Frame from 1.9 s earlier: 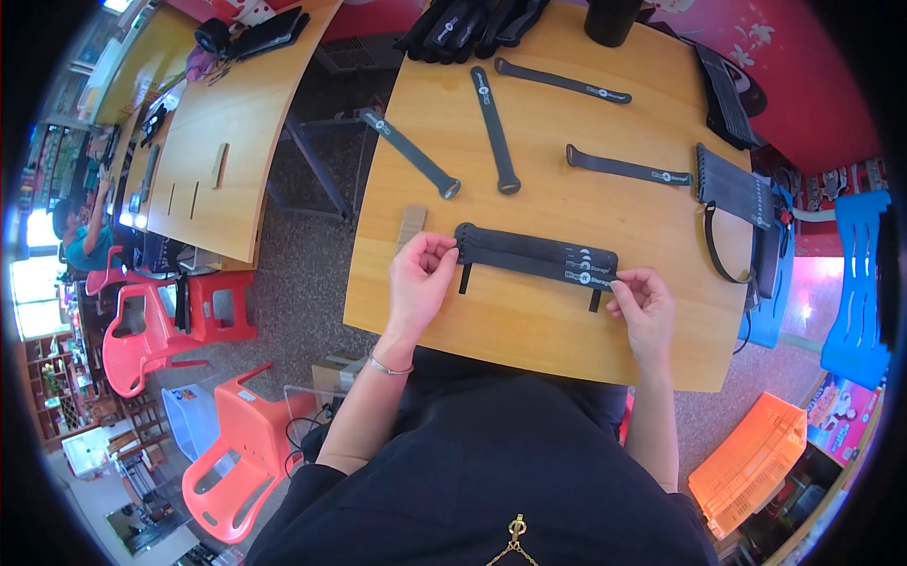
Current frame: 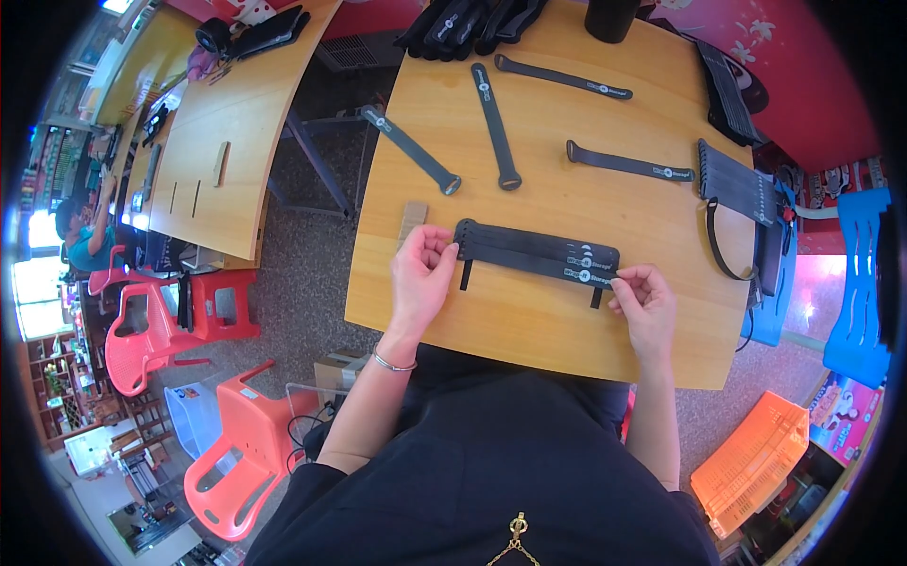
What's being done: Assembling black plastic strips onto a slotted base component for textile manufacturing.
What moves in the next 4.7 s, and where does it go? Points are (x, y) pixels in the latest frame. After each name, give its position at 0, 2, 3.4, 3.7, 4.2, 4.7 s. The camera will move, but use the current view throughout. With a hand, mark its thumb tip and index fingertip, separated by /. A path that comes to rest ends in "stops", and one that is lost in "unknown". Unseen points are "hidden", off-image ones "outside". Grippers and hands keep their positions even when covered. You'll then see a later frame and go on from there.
black strap with buckle and white logo: (537, 265) (531, 259) (550, 264) (513, 257) (549, 257) (415, 251)
left hand: (458, 244)/(453, 235) (456, 245)/(452, 235) (538, 286)/(537, 249) (605, 277)/(600, 267) (555, 253)/(556, 252) (349, 241)/(357, 239)
right hand: (619, 276)/(625, 272) (617, 269)/(622, 265) (617, 272)/(624, 264) (620, 273)/(630, 257) (577, 319)/(605, 250) (581, 311)/(611, 242)

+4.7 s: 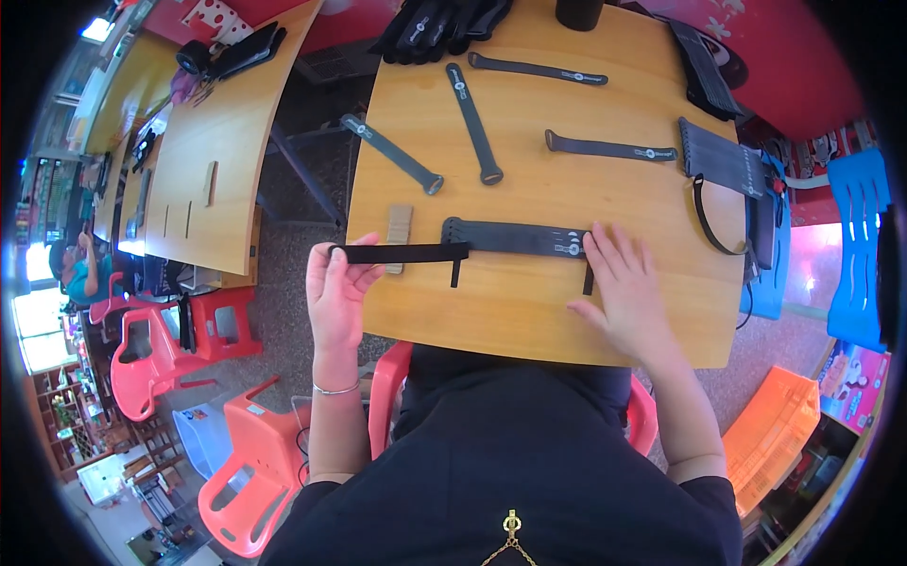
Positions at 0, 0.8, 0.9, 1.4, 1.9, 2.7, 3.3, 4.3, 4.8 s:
black strap with buckle and white logo: (404, 253) (223, 342) (340, 314) (498, 324) (521, 293) (524, 254) stops
left hand: (339, 248)/(346, 245) (172, 333)/(179, 315) (294, 331)/(283, 317) (526, 335)/(534, 283) (459, 287)/(468, 265) (443, 243)/(445, 234) stops
right hand: (575, 300)/(598, 228) (479, 296)/(483, 223) (475, 299)/(482, 223) (557, 327)/(561, 311) (610, 297)/(604, 287) (615, 261)/(611, 253) stops

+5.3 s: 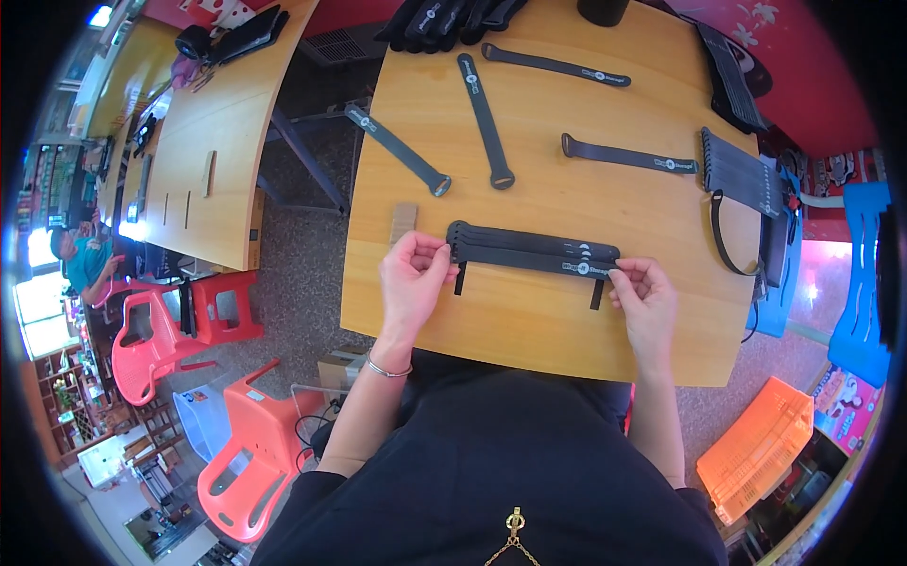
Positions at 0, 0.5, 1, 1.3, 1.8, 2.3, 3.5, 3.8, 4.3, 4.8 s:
right hand: (618, 269)/(622, 262) (614, 272)/(626, 258) (614, 271)/(631, 255) (614, 271)/(634, 252) (614, 270)/(632, 253) (613, 270)/(633, 254) (636, 260)/(643, 241) (545, 337)/(561, 270) (603, 327)/(607, 268) (638, 292)/(644, 252)

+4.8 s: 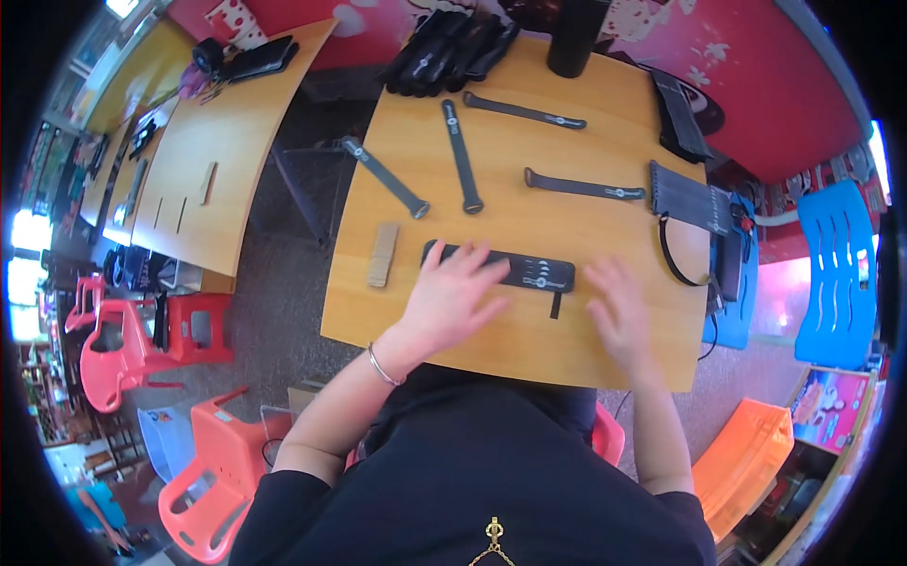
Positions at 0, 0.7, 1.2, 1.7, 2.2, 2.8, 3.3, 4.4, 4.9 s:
black strap with buckle and white logo: (585, 188) (564, 215) (496, 293) (498, 285) stops
left hand: (508, 298)/(509, 256) (515, 205)/(519, 197) (426, 276)/(428, 263) stops
right hand: (596, 304)/(600, 267) (625, 216)/(632, 203) (576, 304)/(578, 298) (581, 297)/(580, 292) (579, 295)/(580, 289) (579, 293)/(581, 287) (579, 292)/(581, 287) (577, 292)/(581, 282) (576, 293)/(585, 277)

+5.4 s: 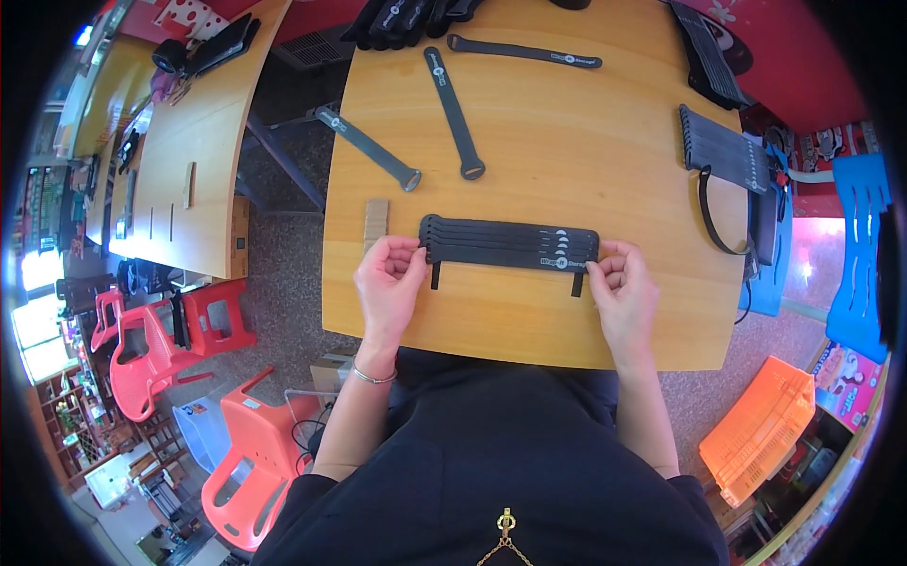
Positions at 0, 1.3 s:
right hand: (596, 264)/(608, 243) (616, 257)/(628, 234)

